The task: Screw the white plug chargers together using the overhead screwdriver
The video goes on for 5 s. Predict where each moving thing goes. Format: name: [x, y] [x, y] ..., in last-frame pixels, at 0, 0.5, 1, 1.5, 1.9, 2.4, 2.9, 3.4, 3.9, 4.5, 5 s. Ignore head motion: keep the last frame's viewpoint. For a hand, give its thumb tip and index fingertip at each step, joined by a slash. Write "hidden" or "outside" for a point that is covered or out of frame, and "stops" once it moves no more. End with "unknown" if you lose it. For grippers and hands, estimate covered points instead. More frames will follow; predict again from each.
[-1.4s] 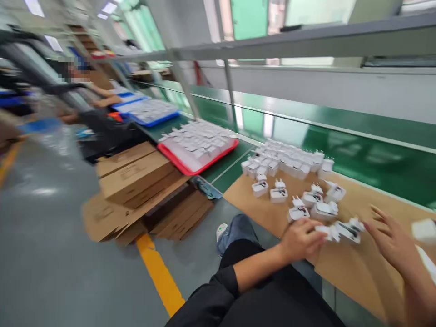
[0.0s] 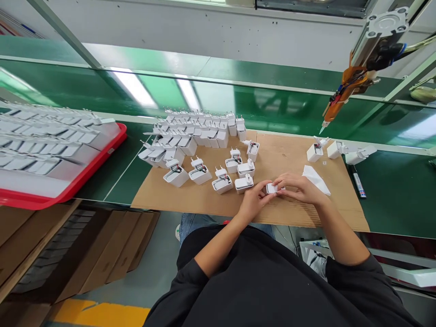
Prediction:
left hand: [275, 195]/[272, 183] [273, 194]/[272, 185] [223, 181]/[221, 176] [224, 186]/[220, 179] [223, 194]/[220, 183] [219, 195]/[221, 181] [213, 194]/[209, 181] [204, 176]/[198, 168] [203, 176]/[199, 169] [182, 176]/[173, 171] [184, 176]/[181, 167]
right hand: [281, 194]/[277, 193] [280, 196]/[271, 190] [249, 169]/[244, 167] [244, 165]/[236, 160] [220, 181]/[218, 180] [223, 190]/[222, 194] [195, 166]/[196, 160] [202, 168]/[201, 168] [207, 171]/[205, 174] [169, 162]/[176, 151] [184, 171]/[183, 172]

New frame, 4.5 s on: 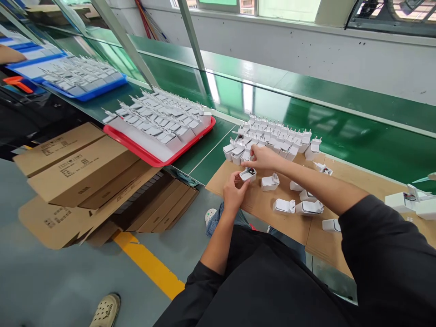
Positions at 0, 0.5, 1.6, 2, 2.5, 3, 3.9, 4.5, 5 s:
left hand: [250, 180]/[242, 172] [252, 181]/[249, 171] [296, 190]/[296, 174] [294, 184]/[293, 178] [293, 182]/[291, 175] [295, 176]/[296, 175] [292, 176]/[294, 179] [324, 186]/[315, 178] [322, 186]/[316, 181]
right hand: [245, 165]/[251, 156] [256, 177]/[253, 178] [300, 175]/[300, 175] [307, 187]/[302, 186] [306, 183]/[301, 184] [306, 184]/[300, 183] [313, 160]/[314, 160] [328, 171]/[321, 168] [328, 178]/[321, 171]

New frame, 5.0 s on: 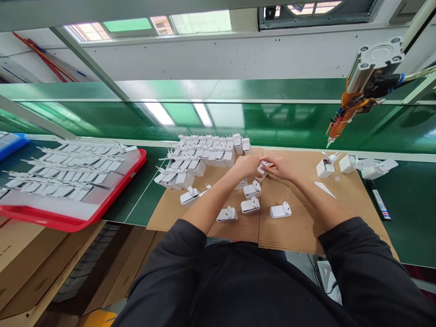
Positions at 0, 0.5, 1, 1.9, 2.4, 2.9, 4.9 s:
white plug charger: [250, 205] [250, 205] [250, 205] [250, 205] [245, 189] [70, 188] hidden
white plug charger: [280, 211] [280, 211] [280, 211] [255, 210] [255, 197] [115, 186] hidden
white plug charger: [241, 183] [241, 183] [241, 183] [246, 177] [248, 167] [55, 167] hidden
white plug charger: [251, 190] [251, 190] [251, 190] [251, 190] [253, 175] [80, 170] hidden
white plug charger: [262, 167] [248, 167] [243, 170] [244, 170] [248, 159] [53, 159] hidden
left hand: [261, 176]/[256, 174] [241, 173]/[244, 170] [228, 188]/[230, 171] [241, 185]/[246, 168] [245, 172]/[251, 162] [70, 175]/[86, 160] unknown
right hand: [262, 168]/[258, 163] [246, 168]/[244, 161] [296, 209]/[283, 190] [256, 216]/[262, 190] unknown

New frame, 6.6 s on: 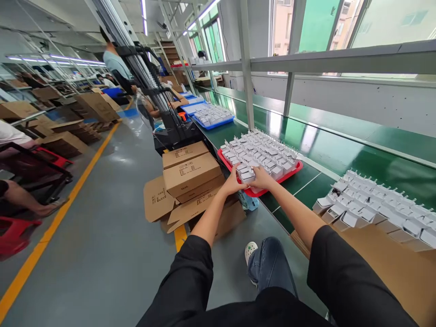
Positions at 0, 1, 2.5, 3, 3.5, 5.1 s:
red tray of chargers: [260, 161] [262, 159] hidden hidden [242, 140] [237, 134]
blue tray of chargers: [213, 116] [213, 116] hidden [209, 110] [203, 110] [196, 114]
right hand: [251, 186]/[252, 169] [274, 181]/[279, 178] unknown

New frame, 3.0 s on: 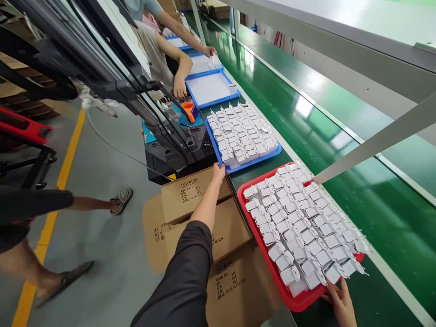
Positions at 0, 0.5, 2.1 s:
blue tray of chargers: [242, 135] [234, 148] [220, 151]
left hand: [225, 163]/[224, 163] [218, 179]/[218, 176] [222, 179]/[220, 175]

